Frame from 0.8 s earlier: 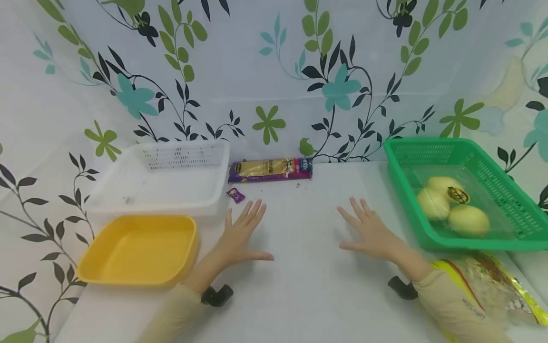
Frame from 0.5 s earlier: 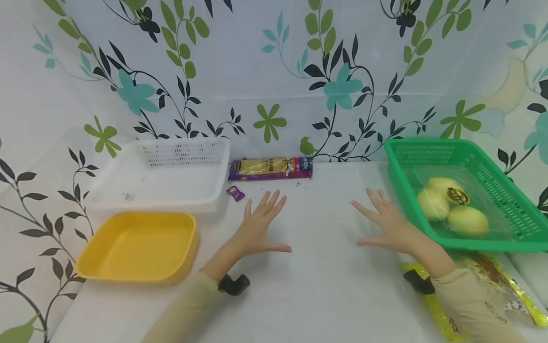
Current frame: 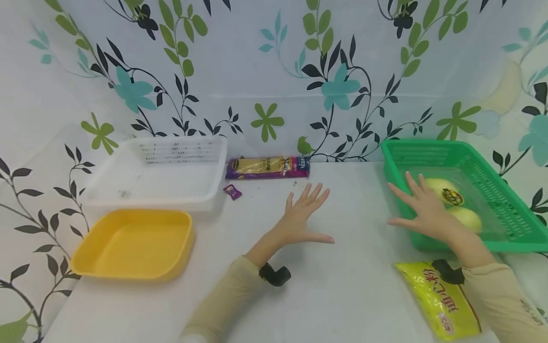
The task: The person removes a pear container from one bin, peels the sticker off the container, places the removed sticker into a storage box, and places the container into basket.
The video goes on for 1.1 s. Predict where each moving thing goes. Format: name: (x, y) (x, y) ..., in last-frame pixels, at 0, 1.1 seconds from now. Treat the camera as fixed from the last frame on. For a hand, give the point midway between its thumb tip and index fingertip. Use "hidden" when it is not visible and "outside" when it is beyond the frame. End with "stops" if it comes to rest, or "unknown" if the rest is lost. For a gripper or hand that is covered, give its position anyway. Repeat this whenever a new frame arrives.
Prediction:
left hand: (326, 213) (398, 213)
right hand: (383, 201) (454, 181)

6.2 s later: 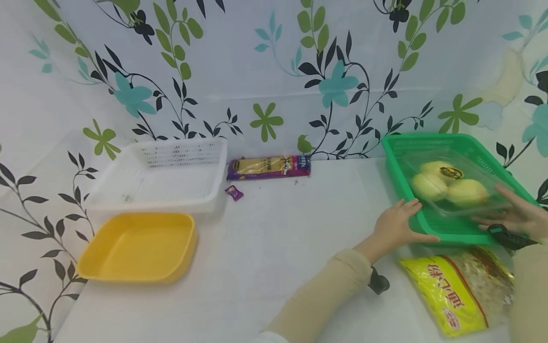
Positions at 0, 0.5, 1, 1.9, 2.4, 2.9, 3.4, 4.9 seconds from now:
clear plastic pear container: (454, 185) (460, 185) hidden hidden (467, 180) (458, 176) (448, 173) (411, 186)
round fruit label sticker: (451, 172) (458, 175) hidden hidden (468, 167) (459, 162) (450, 158) (413, 170)
left hand: (424, 221) (424, 223) (425, 222) (425, 223) (423, 225) (425, 225) (419, 224) (340, 174)
right hand: (489, 195) (500, 198) unknown

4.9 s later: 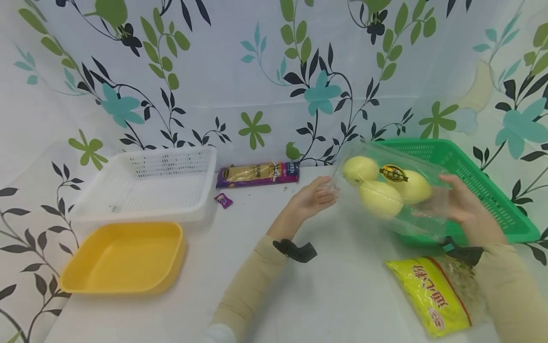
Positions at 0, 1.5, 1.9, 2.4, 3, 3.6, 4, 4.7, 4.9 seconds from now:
clear plastic pear container: (391, 189) (292, 217) (285, 232) (280, 246) (282, 250) stops
round fruit label sticker: (393, 173) (294, 205) (286, 223) (282, 234) stops
left hand: (325, 179) (245, 235) (238, 253) (235, 264) stops
right hand: (417, 178) (330, 203) (321, 213) (318, 224) (331, 198) (290, 213) (282, 223) (272, 242) (273, 243)

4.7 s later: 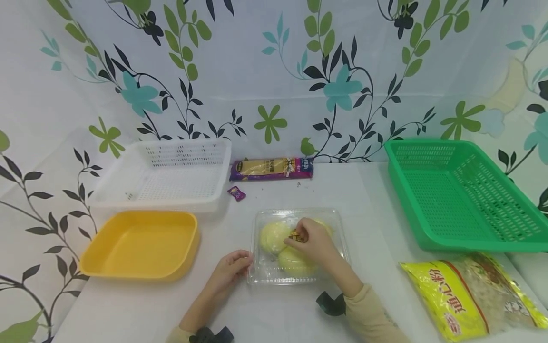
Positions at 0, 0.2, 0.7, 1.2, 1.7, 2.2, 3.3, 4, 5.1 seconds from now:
round fruit label sticker: (298, 235) (297, 234) (297, 235) (298, 235) (301, 235) (301, 235) (307, 234) (313, 232) (320, 229)
right hand: (287, 238) (289, 238) (290, 237) (292, 237) (296, 235) (300, 233) (311, 230) (318, 227) (326, 224)

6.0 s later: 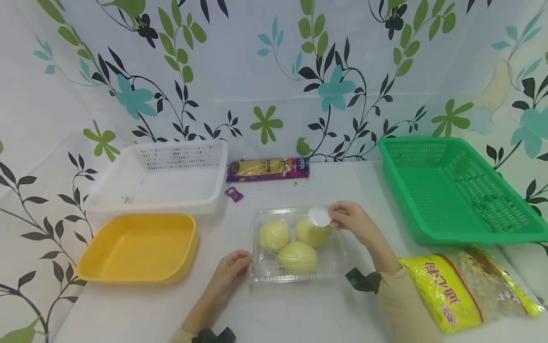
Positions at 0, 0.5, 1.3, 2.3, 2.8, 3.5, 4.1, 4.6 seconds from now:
round fruit label sticker: (319, 216) (295, 213) (239, 222) (179, 233) (164, 236) (154, 246) (157, 245) (161, 249)
left hand: (248, 257) (246, 257) (242, 263) (194, 265) (131, 259) (122, 271) stops
right hand: (323, 214) (299, 208) (241, 217) (186, 227) (170, 231) (161, 244) (166, 247) (172, 248)

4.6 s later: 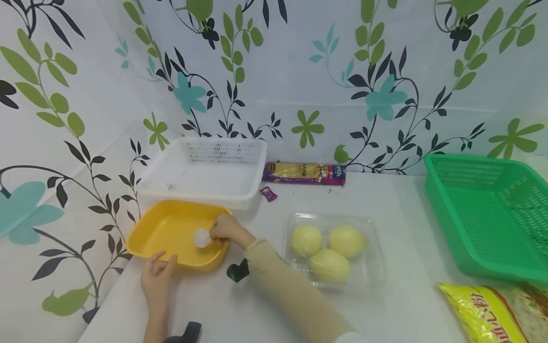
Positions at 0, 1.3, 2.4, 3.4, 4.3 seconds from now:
left hand: (166, 253) (161, 242) (235, 226) (280, 246) (282, 255)
right hand: (210, 238) (214, 217) (367, 222) (390, 241) (376, 269)

